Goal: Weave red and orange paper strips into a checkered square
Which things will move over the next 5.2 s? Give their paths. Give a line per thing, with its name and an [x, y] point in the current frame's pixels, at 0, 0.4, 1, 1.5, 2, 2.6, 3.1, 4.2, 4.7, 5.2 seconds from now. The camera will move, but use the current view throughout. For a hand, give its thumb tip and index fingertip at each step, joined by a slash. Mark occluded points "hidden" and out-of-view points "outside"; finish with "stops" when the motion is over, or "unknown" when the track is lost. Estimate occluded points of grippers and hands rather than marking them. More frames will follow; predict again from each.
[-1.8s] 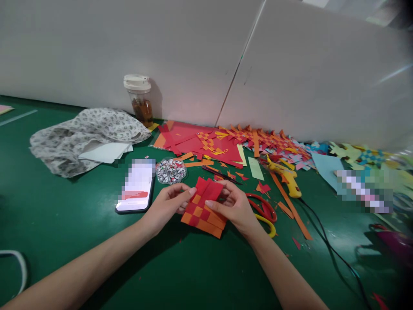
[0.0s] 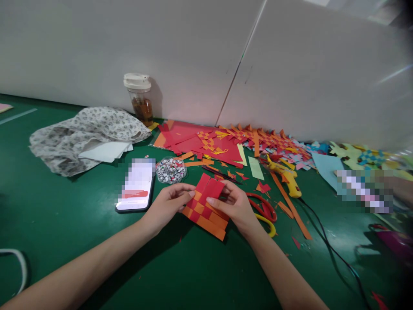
red and orange woven paper: [206, 208] [206, 209] [209, 221] [209, 217] [211, 216] [208, 212] [208, 213] [203, 205] [203, 204] [200, 209]
left hand: [196, 192]/[197, 192] [198, 195]/[198, 196] [202, 202]/[202, 203] [204, 204]/[203, 206] [205, 210]/[200, 209] [203, 202]/[204, 203] [206, 207]/[209, 200] [201, 200]/[204, 195] [201, 206]/[204, 195] [200, 198]/[199, 202]
right hand: [208, 199]/[212, 187] [209, 197]/[212, 187] [209, 196]/[214, 200] [208, 196]/[211, 184] [209, 198]/[213, 184] [213, 198]/[216, 179] [209, 197]/[214, 183] [209, 200]/[210, 186] [209, 198]/[212, 185] [207, 201]/[209, 190]

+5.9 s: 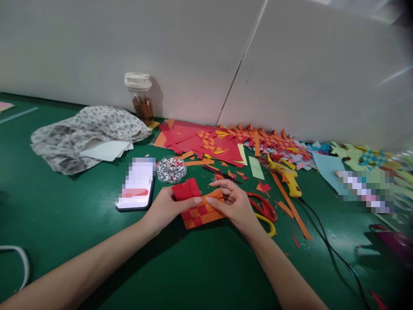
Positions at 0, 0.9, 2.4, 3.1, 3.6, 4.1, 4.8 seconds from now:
red and orange woven paper: [198, 205] [195, 202] [198, 184] [201, 181] [204, 180] [201, 188] [196, 201]
left hand: [202, 199]/[200, 197] [202, 201]/[199, 194] [203, 202]/[198, 184] [201, 195]/[195, 181] [199, 194]/[196, 182] [199, 195]/[201, 187] [199, 194]/[198, 192]
right hand: [207, 200]/[211, 187] [209, 195]/[214, 186] [213, 191]/[218, 185] [210, 192]/[215, 185] [212, 191]/[218, 184] [206, 198]/[207, 186] [202, 204]/[202, 195]

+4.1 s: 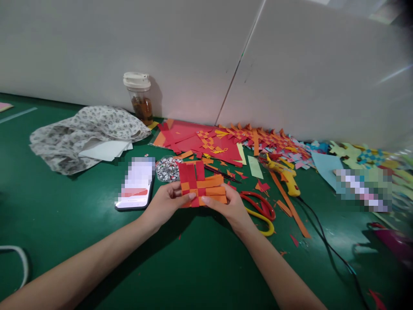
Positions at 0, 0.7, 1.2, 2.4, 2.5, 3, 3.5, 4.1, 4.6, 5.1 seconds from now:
red and orange woven paper: [200, 187] [195, 200] [194, 201] [197, 206] [197, 206] [196, 204] [197, 202] [196, 199] [199, 192] [196, 199]
left hand: [198, 195]/[200, 187] [198, 193]/[197, 191] [197, 194]/[196, 194] [199, 196]/[199, 197] [199, 196]/[199, 197] [199, 198]/[196, 196] [200, 200]/[198, 194] [196, 195]/[194, 193] [198, 196]/[195, 183] [199, 195]/[197, 188]
right hand: [205, 197]/[206, 186] [201, 203]/[202, 194] [204, 202]/[210, 189] [206, 198]/[205, 192] [206, 198]/[205, 192] [206, 197]/[206, 189] [207, 197]/[207, 188] [211, 190]/[217, 182] [212, 190]/[219, 179] [207, 197]/[213, 180]

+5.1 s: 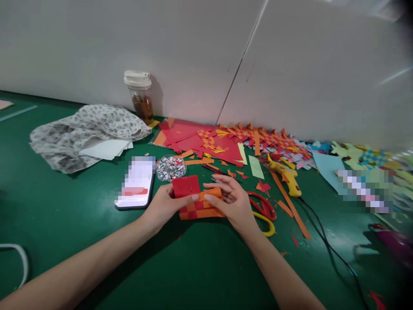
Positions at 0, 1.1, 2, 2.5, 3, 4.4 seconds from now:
left hand: [199, 195]/[198, 188] [200, 197]/[197, 192] [202, 200]/[201, 200] [199, 195]/[198, 194] [198, 193]/[195, 194] [197, 194]/[193, 188]
right hand: [207, 197]/[214, 179] [207, 197]/[210, 177] [206, 199]/[210, 178] [208, 198]/[214, 176] [207, 196]/[213, 178] [205, 199]/[208, 192]

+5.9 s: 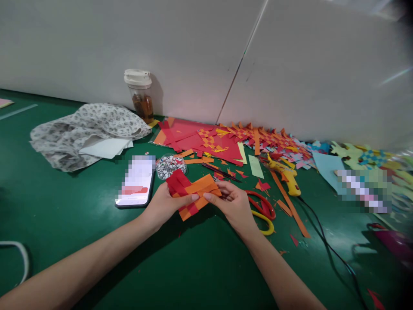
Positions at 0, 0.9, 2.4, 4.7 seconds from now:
red and orange woven paper: [194, 195] [192, 195] [207, 181] [207, 197]
left hand: [199, 195]/[196, 185] [199, 197]/[193, 193] [198, 195]/[190, 182] [187, 193]/[203, 194]
right hand: [206, 195]/[208, 186] [204, 200]/[209, 183] [216, 186]/[223, 175] [224, 182]/[208, 189]

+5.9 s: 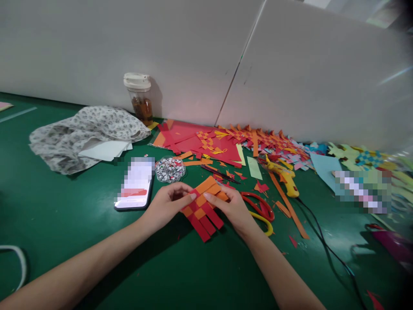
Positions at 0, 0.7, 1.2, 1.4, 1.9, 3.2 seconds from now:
red and orange woven paper: [205, 208] [204, 213] [203, 212] [203, 210] [202, 212] [196, 210]
left hand: [196, 195]/[195, 195] [199, 198]/[196, 201] [201, 205]/[198, 208] [200, 202]/[200, 202] [202, 208]/[204, 199] [200, 202]/[189, 178]
right hand: [205, 195]/[202, 193] [204, 196]/[216, 207] [203, 201]/[205, 194] [207, 201]/[209, 187] [204, 200]/[207, 189] [201, 212]/[201, 194]

